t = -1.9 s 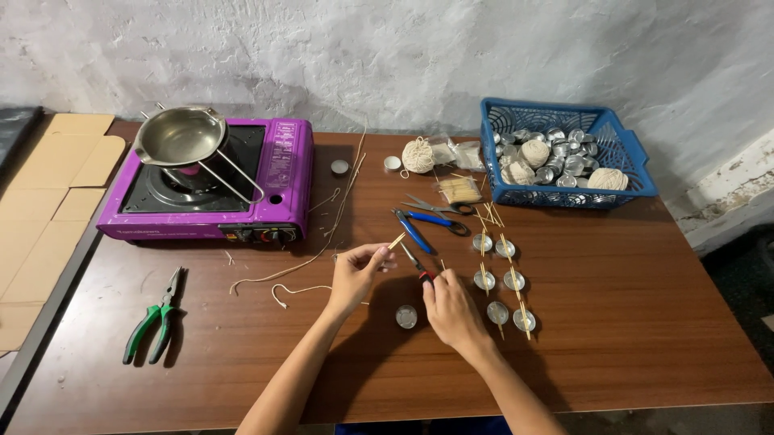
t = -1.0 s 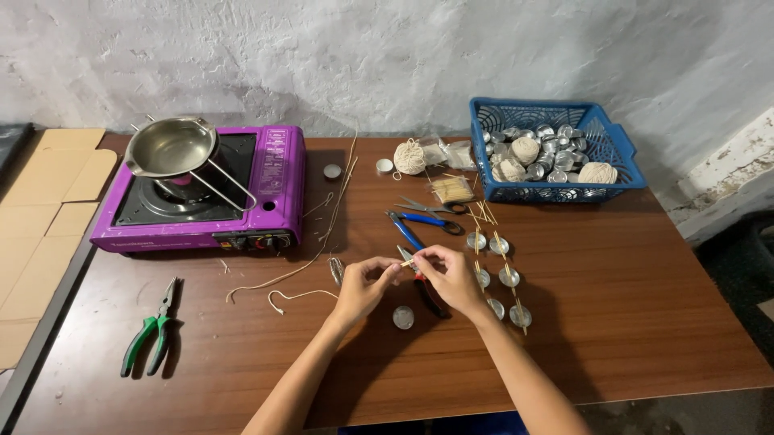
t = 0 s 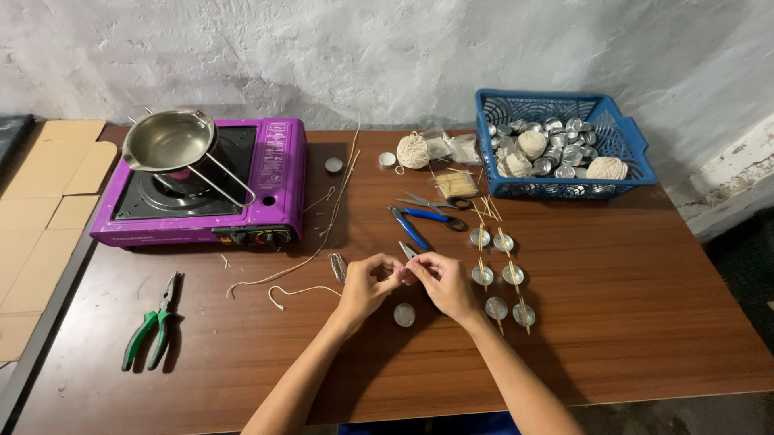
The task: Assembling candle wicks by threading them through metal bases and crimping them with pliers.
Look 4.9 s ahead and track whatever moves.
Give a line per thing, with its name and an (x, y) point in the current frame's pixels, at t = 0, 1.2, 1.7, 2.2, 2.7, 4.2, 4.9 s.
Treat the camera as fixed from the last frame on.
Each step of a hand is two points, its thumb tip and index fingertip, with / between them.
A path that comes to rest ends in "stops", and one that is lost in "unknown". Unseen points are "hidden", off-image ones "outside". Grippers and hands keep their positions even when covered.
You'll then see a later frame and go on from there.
left hand: (408, 271)/(406, 270) (409, 274)/(404, 269) (408, 275)/(403, 268) (408, 272)/(404, 270) (408, 273)/(407, 267) (404, 272)/(399, 253) (410, 274)/(404, 254)

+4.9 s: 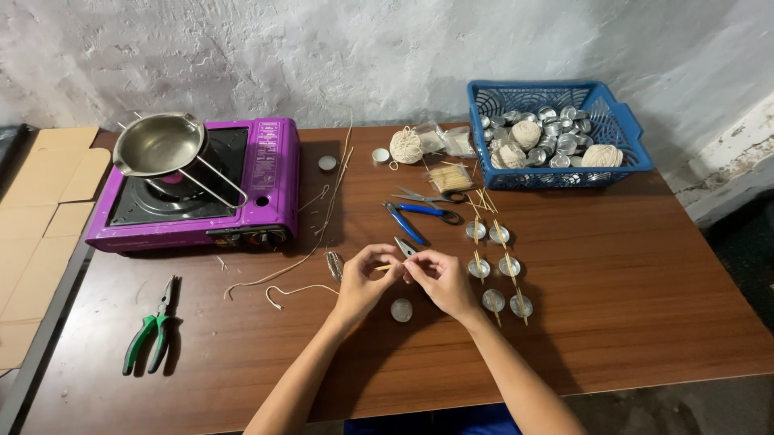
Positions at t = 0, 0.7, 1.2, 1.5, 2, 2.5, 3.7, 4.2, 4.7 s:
red and black pliers: (408, 250) (420, 265) (429, 262) (419, 270) (414, 265) (413, 266) (413, 271) (421, 262) (416, 265)
wooden wick-holder stick: (387, 267) (395, 253) (388, 247) (385, 246) (388, 247) (390, 247) (391, 244) (384, 240) (395, 251)
left hand: (405, 269)/(398, 250) (390, 259)/(380, 243) (383, 253)/(377, 241) (380, 250)/(378, 241) (382, 251)/(380, 241) (383, 251)/(386, 244) (388, 251)/(384, 244) (384, 247)/(380, 239) (397, 258)/(394, 249)
right hand: (403, 266)/(402, 261) (418, 295)/(435, 277) (435, 277)/(437, 276) (425, 290)/(418, 283) (420, 287)/(425, 280) (421, 289)/(426, 281) (421, 290)/(426, 289) (426, 280)/(431, 280) (417, 287)/(428, 272)

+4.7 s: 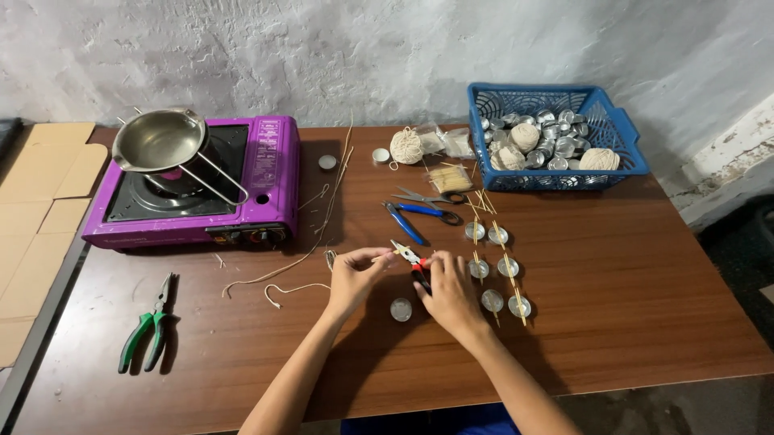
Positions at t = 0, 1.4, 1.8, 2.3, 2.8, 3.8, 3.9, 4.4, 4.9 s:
wooden wick-holder stick: (397, 250) (402, 262) (394, 269) (391, 278) (427, 265) (464, 235) (454, 235) (443, 236) (441, 238)
short wick piece: (435, 254) (435, 254) (435, 254) (435, 254) (435, 254) (439, 226) (438, 230) (429, 231) (427, 233)
short length of white string: (293, 290) (293, 290) (293, 290) (275, 301) (271, 310) (302, 319) stops
left hand: (398, 257)/(396, 248) (402, 267)/(402, 260) (351, 289)/(352, 282) (353, 270)/(346, 269) (356, 289)/(352, 279) (438, 230)/(434, 227) (434, 237)/(434, 232) (428, 239)/(422, 231) (425, 236)/(413, 229)
right hand: (417, 287)/(428, 272) (405, 265)/(404, 261) (406, 271)/(407, 265) (401, 283)/(402, 277) (442, 267)/(439, 265) (471, 239)/(474, 240) (458, 241)/(464, 242) (447, 242)/(453, 241) (449, 243)/(454, 245)

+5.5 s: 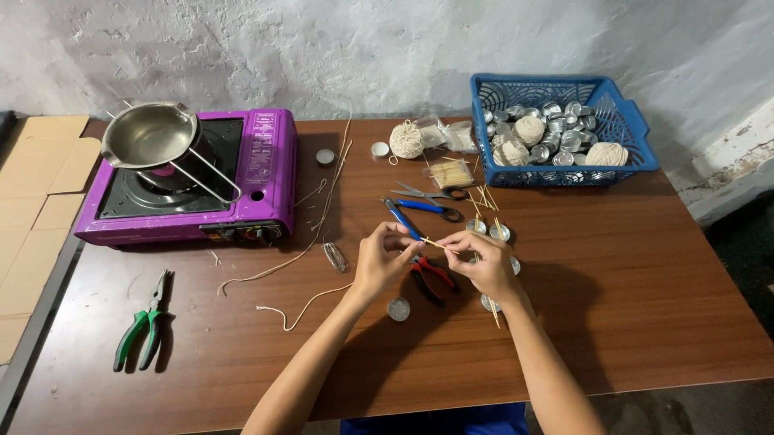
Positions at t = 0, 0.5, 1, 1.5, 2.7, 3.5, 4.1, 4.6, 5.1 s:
left hand: (423, 246)/(408, 233) (428, 249)/(410, 235) (426, 249)/(415, 233) (433, 256)/(426, 240) (424, 250)/(424, 248) stops
right hand: (445, 248)/(447, 251) (433, 250)/(436, 252) (434, 249)/(438, 250) (427, 254)/(431, 253) (431, 254)/(435, 258) (432, 256)/(436, 258) (427, 253)/(426, 242) (425, 252)/(423, 250) (427, 259)/(423, 252)

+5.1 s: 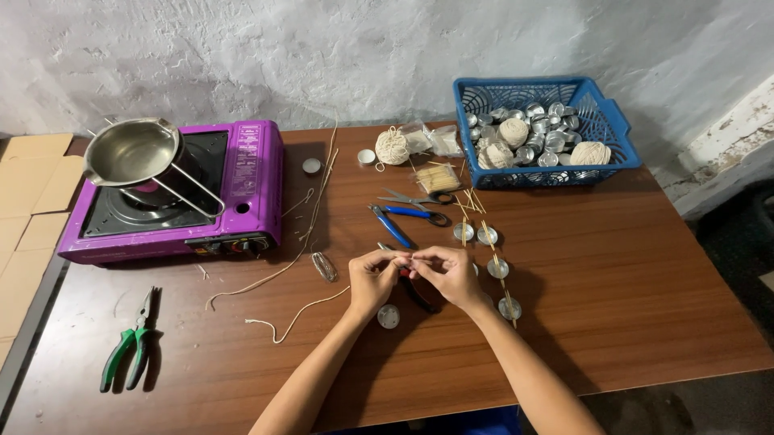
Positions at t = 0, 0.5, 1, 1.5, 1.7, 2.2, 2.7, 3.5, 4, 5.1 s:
wooden wick-holder stick: (409, 256) (406, 255) (407, 255) (410, 256) (410, 257) (415, 253) (413, 254) (397, 280) (390, 315) (387, 321)
left hand: (411, 256)/(412, 255) (410, 255)/(412, 255) (412, 257)/(414, 249) (413, 258)/(414, 256) (413, 258)/(413, 258) (406, 253)/(408, 255) (408, 253)/(409, 253) (382, 283)/(383, 277) (383, 300)/(384, 301) (380, 299)/(388, 292)
right hand: (412, 265)/(408, 258) (412, 262)/(414, 255) (414, 260)/(415, 255) (414, 261)/(414, 257) (413, 262)/(414, 257) (420, 256)/(420, 252) (419, 257)/(419, 255) (411, 285)/(407, 282) (398, 327)/(396, 325) (390, 345)/(392, 325)

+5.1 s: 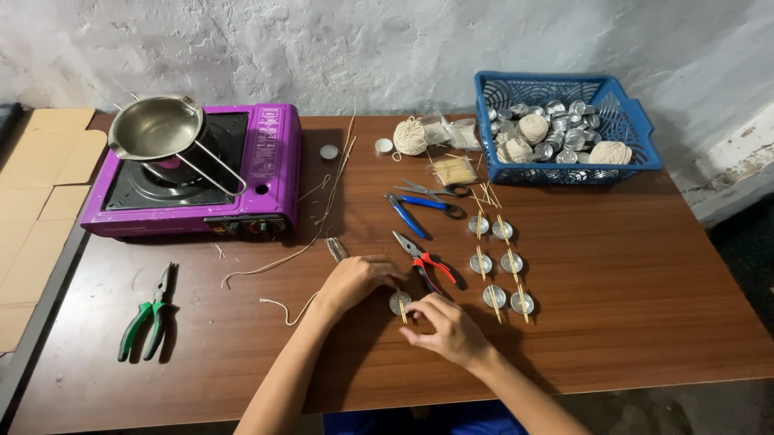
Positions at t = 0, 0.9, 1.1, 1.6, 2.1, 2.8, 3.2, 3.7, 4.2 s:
wooden wick-holder stick: (402, 306) (405, 305) (407, 305) (458, 278) (541, 229) (541, 225) stops
aluminium tealight cup: (400, 303) (403, 302) (406, 304) (456, 277) (540, 228) (541, 224) stops
left hand: (395, 285)/(403, 278) (394, 316)/(389, 292) (399, 316)/(392, 291) (421, 291)/(418, 271) (447, 255)/(443, 242) (488, 236)/(486, 192) stops
right hand: (403, 330)/(407, 310) (417, 316)/(412, 294) (417, 316)/(415, 295) (463, 289)/(464, 270) (545, 241)/(548, 224) (543, 245)/(546, 217) (544, 243)/(547, 219) (544, 237)/(543, 217) (545, 236)/(543, 214)

